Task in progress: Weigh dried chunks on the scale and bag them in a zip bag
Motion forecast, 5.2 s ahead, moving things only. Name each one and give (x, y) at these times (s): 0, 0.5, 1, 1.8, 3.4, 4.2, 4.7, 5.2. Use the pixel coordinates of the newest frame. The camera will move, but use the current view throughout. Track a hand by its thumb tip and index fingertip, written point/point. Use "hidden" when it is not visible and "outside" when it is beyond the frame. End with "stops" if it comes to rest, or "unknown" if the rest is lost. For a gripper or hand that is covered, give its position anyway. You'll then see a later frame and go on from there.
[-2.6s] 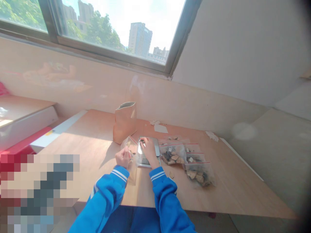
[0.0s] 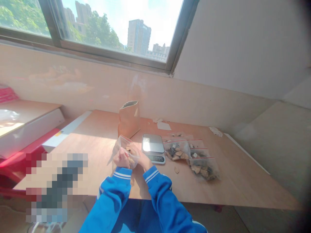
clear zip bag of dried chunks: (126, 152) (128, 153) (127, 152) (129, 155) (145, 152) (147, 158) stops
small dried chunk: (176, 171) (176, 171) (174, 169) (147, 125) hidden hidden hidden hidden

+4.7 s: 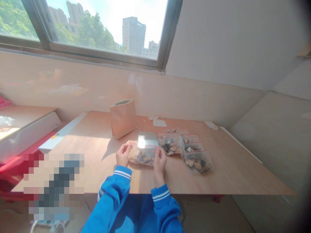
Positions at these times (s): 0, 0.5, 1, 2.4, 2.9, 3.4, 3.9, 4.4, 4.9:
clear zip bag of dried chunks: (143, 155) (142, 155) (143, 155) (142, 156) (141, 157) (141, 158) (141, 159) (141, 159) (155, 163)
left hand: (131, 145)/(131, 146) (133, 146)/(132, 147) (133, 146)/(133, 147) (136, 148)/(136, 148) (137, 149)/(137, 148) (139, 150)/(138, 149) (143, 153)/(142, 153) (133, 145)/(138, 152) unknown
right hand: (159, 149)/(154, 149) (154, 149)/(153, 148) (155, 148)/(153, 149) (152, 149)/(150, 149) (149, 150)/(148, 150) (146, 152)/(145, 152) (143, 153)/(144, 155) (152, 149)/(146, 155) (171, 147)/(163, 156)

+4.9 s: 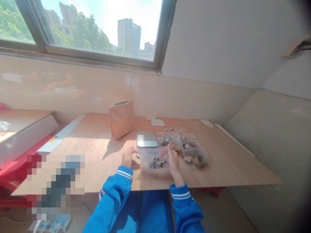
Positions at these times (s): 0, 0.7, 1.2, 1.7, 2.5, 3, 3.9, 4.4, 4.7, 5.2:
clear zip bag of dried chunks: (155, 160) (171, 157) (170, 155) (171, 155) (172, 155) (171, 153) (128, 164) (132, 164) (135, 161) (132, 157)
right hand: (170, 144)/(162, 153) (175, 150)/(172, 146) (176, 148)/(172, 146) (177, 148)/(172, 147) (175, 149)/(174, 147) (177, 149)/(178, 151) (130, 159)/(125, 159) (133, 156)/(133, 157) (146, 152)/(145, 155) (147, 148)/(146, 151)

